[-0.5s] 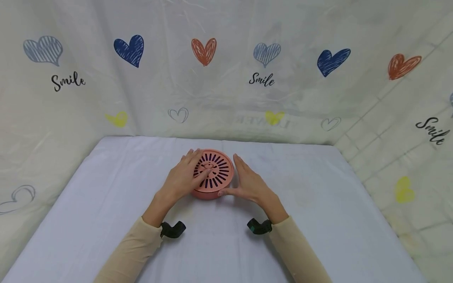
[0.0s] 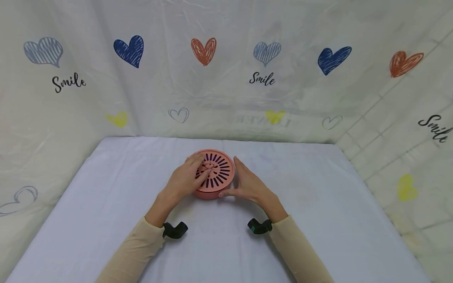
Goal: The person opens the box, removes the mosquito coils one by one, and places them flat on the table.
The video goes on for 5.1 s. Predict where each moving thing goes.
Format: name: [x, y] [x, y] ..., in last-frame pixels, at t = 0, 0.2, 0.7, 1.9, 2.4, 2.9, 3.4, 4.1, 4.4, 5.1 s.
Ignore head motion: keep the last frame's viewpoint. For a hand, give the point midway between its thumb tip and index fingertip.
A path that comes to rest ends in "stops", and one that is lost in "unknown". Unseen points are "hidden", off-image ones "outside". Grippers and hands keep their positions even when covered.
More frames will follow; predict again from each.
pink slotted round lid: [212, 171] [212, 171] [212, 170] [211, 171] [209, 170] [205, 167] [197, 162] [183, 157] [176, 156] [166, 156]
left hand: [213, 164] [213, 165] [213, 166] [212, 167] [211, 166] [207, 162] [199, 158] [183, 153] [175, 151] [164, 152]

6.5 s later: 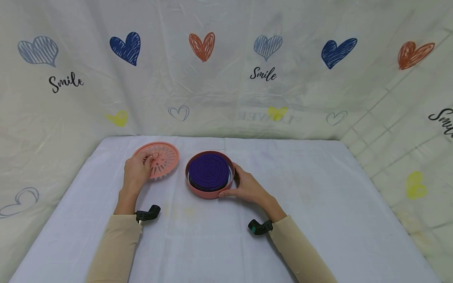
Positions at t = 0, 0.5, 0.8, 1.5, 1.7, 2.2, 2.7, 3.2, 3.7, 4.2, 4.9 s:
left hand: [156, 156] [155, 159] [155, 160] [155, 160] [156, 160] [155, 158] [156, 153] [159, 151] [165, 152] [179, 157] [189, 164]

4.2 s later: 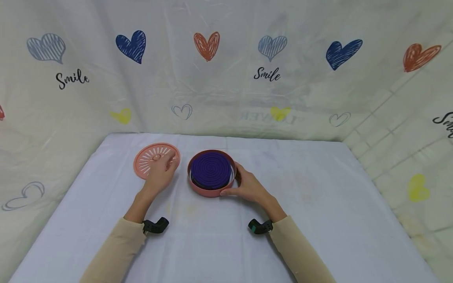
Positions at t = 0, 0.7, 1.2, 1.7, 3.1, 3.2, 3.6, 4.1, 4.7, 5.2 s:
left hand: [182, 155] [192, 162] [195, 164] unknown
right hand: [232, 177] [231, 176] [232, 177] [231, 176] [235, 174] [234, 172] [234, 161] [229, 154] [228, 159] [228, 162]

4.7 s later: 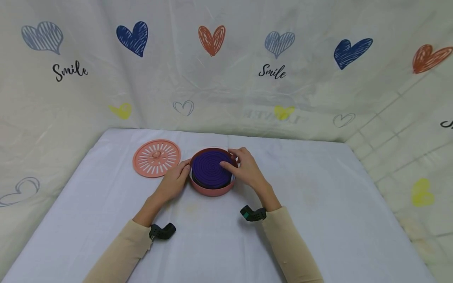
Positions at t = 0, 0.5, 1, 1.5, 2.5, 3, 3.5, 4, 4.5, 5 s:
purple spiral mosquito coil: [212, 167] [212, 167] [212, 167] [211, 166] [211, 165] [211, 164] [211, 165] [212, 163] [217, 160] [224, 154]
right hand: [230, 158] [230, 161] [230, 160] [228, 158] [228, 160] [227, 161] [227, 162] [229, 159] [234, 156] [242, 151]

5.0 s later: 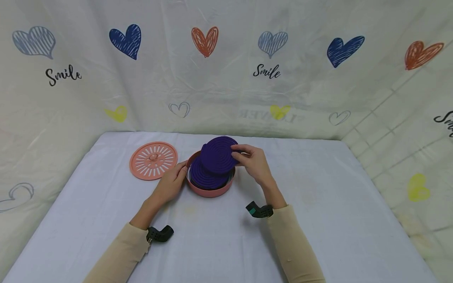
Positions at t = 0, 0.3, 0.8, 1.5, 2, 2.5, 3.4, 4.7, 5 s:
purple spiral mosquito coil: [220, 155] [225, 152] [233, 148] [240, 147] [245, 147] [249, 148] [250, 151] stops
right hand: [238, 151] [243, 149] [250, 146] [257, 146] [262, 146] [264, 148] [265, 150] [272, 153] [275, 153]

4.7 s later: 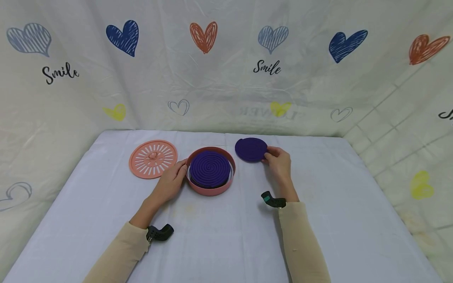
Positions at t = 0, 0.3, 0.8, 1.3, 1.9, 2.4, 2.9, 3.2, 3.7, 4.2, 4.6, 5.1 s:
right hand: [272, 151] [276, 151] [277, 148] [276, 146] [271, 144] [267, 142] [261, 143] [256, 144] [250, 144] [245, 146] [241, 148] [237, 151]

